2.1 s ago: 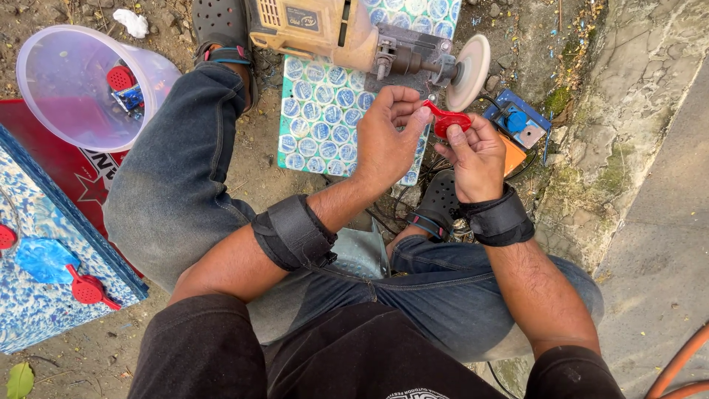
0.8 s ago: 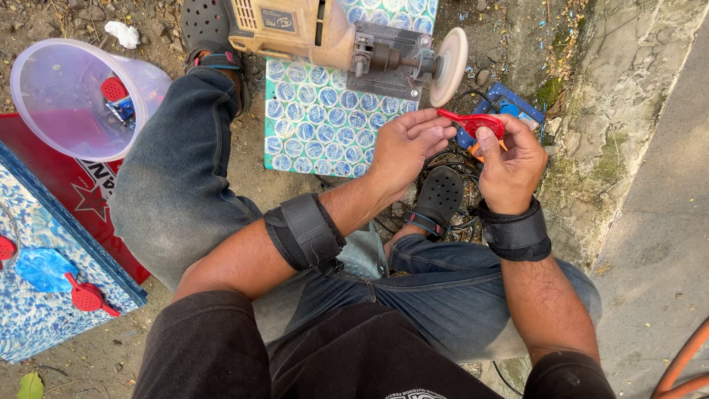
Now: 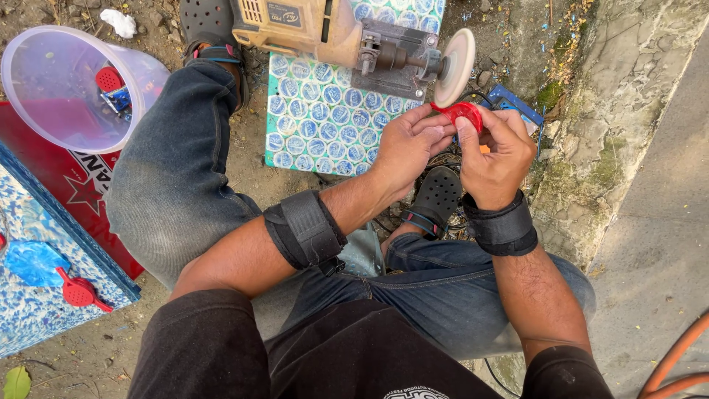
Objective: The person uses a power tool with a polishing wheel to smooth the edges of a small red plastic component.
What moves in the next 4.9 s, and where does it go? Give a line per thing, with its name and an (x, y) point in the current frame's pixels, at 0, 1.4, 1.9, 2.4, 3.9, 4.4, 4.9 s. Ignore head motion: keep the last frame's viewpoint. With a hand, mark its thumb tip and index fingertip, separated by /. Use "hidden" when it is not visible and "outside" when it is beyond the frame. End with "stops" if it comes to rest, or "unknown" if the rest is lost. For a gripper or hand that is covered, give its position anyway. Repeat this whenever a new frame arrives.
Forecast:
small red plastic racket-shaped piece: (463, 115) (457, 112) (458, 111) (454, 114) (453, 143) (468, 115) (471, 113)
left hand: (439, 127)/(434, 102) (442, 128)/(441, 102) (441, 126)/(443, 100) (439, 128)/(443, 102) (435, 152)/(442, 135) (427, 122)/(427, 115) (435, 107)/(433, 101)
right hand: (462, 119)/(470, 105) (459, 118)/(470, 106) (456, 119)/(469, 107) (455, 121)/(469, 111) (454, 150)/(465, 141) (481, 122)/(482, 110) (483, 118)/(479, 106)

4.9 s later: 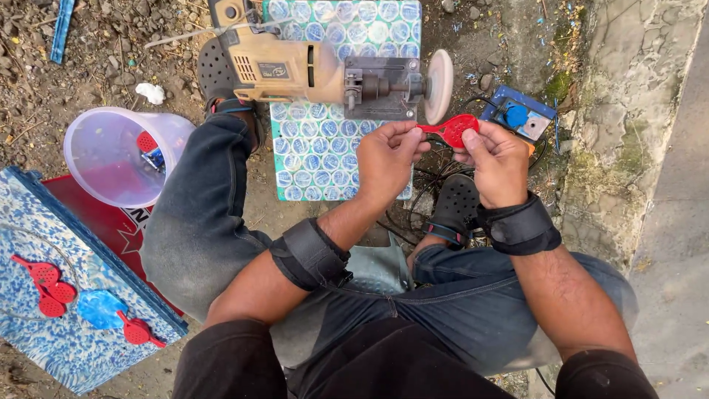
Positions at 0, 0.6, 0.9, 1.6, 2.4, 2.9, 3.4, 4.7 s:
left hand: (417, 130)/(418, 124) (410, 128)/(411, 123) (420, 135)/(419, 128) (427, 130)/(426, 125) (433, 139)/(431, 130) (429, 133)/(427, 128) (427, 146)/(424, 141) (436, 152)/(447, 129)
right hand: (468, 133)/(464, 122) (458, 135)/(454, 124) (461, 133)/(456, 121) (458, 132)/(450, 123) (462, 134)/(453, 122) (462, 132)/(453, 122) (462, 134)/(457, 122) (445, 137)/(450, 129)

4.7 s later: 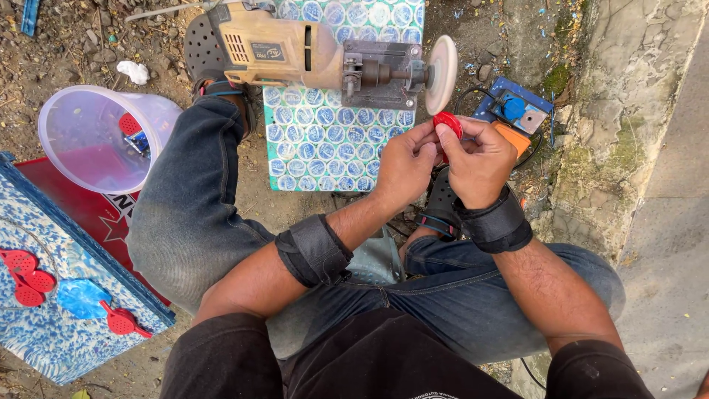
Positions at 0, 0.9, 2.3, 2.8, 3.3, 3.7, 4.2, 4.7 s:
small red plastic racket-shaped piece: (446, 124) (450, 117) (451, 122) (454, 127) (458, 125) (456, 119) (445, 117) (459, 117)
left hand: (433, 144)/(445, 120) (436, 143)/(447, 119) (433, 140)/(438, 111) (436, 130)/(441, 123) (435, 134)/(441, 113) (436, 132)/(445, 110) (439, 132)/(453, 122) (443, 129)/(457, 109)
right hand: (443, 128)/(448, 121) (442, 117)/(451, 109) (445, 127)/(449, 103) (452, 135)/(462, 121) (447, 125)/(458, 118) (446, 119)/(455, 111) (434, 119)/(450, 111) (448, 120)/(466, 116)

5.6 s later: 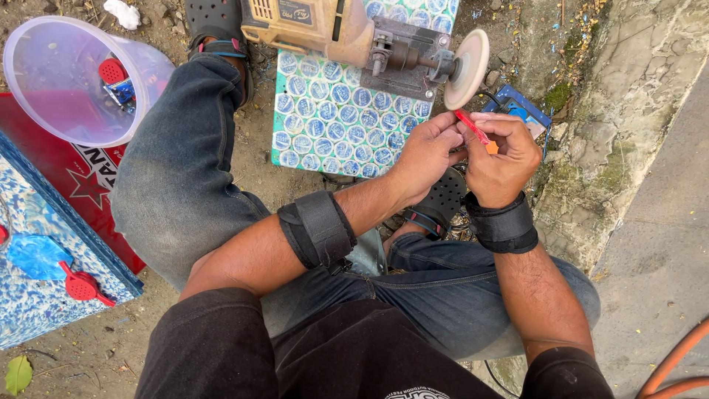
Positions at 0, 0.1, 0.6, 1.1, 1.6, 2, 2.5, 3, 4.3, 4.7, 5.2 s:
small red plastic racket-shaped piece: (471, 126) (471, 128) (481, 119) (477, 114) (472, 113) (486, 109) (463, 117) (449, 123) (453, 137) (460, 141) (463, 136)
left hand: (461, 132)/(477, 112) (460, 134)/(476, 114) (460, 134)/(468, 115) (453, 138)/(465, 120) (454, 146)/(464, 121) (459, 148)/(462, 113) (452, 151)/(449, 115) (438, 155)/(428, 130) (449, 142)/(450, 118) (454, 146)/(456, 122) (458, 134)/(464, 119)
right hand: (464, 124)/(480, 125) (466, 125)/(484, 128) (470, 121)/(488, 115) (469, 116)/(484, 109) (463, 116)/(479, 112) (478, 114)/(501, 114) (456, 119)/(469, 112) (443, 125)/(455, 117) (449, 143)/(453, 126) (455, 147)/(461, 131) (455, 139)/(461, 119)

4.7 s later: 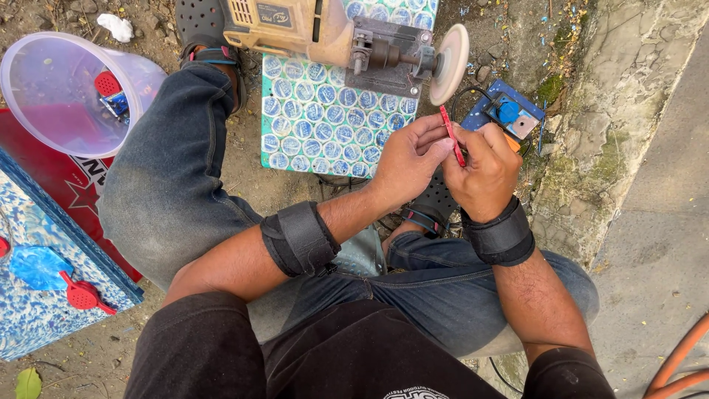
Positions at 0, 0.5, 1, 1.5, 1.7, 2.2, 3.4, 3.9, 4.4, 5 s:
small red plastic racket-shaped piece: (453, 137) (457, 132) (462, 135) (456, 135) (457, 135) (448, 130) (450, 129) (459, 125) (446, 122) (445, 129)
left hand: (448, 143)/(450, 119) (452, 131)/(458, 116) (451, 138)/(456, 114) (451, 142)/(453, 119) (451, 143)/(453, 118) (449, 149)/(447, 114) (452, 156)/(444, 113) (459, 155)/(451, 110) (457, 155)/(457, 121) (438, 133)/(440, 123)
right hand: (448, 143)/(453, 127) (448, 135)/(453, 115) (458, 136)/(463, 124) (452, 136)/(455, 122) (452, 137)/(456, 123) (450, 134)/(450, 122) (450, 129)/(453, 115) (458, 128)/(463, 113) (449, 133)/(450, 119) (453, 138)/(453, 124)

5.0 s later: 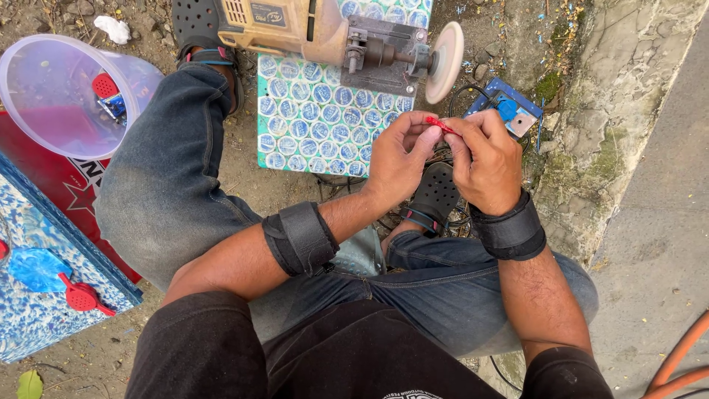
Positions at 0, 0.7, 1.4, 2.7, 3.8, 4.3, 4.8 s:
small red plastic racket-shaped piece: (441, 125) (462, 123) (466, 112) (456, 109) (449, 137) (447, 124) (454, 124)
left hand: (435, 130)/(436, 120) (423, 115)/(421, 107) (429, 117)/(436, 108) (421, 113)/(422, 112) (436, 143)/(438, 130) (438, 133)/(431, 113) (454, 146)/(456, 118)
right hand: (449, 135)/(449, 120) (457, 126)/(471, 112) (472, 115)/(477, 104) (460, 110)/(479, 95) (449, 145)/(476, 122) (452, 133)/(462, 125) (466, 136)/(467, 134)

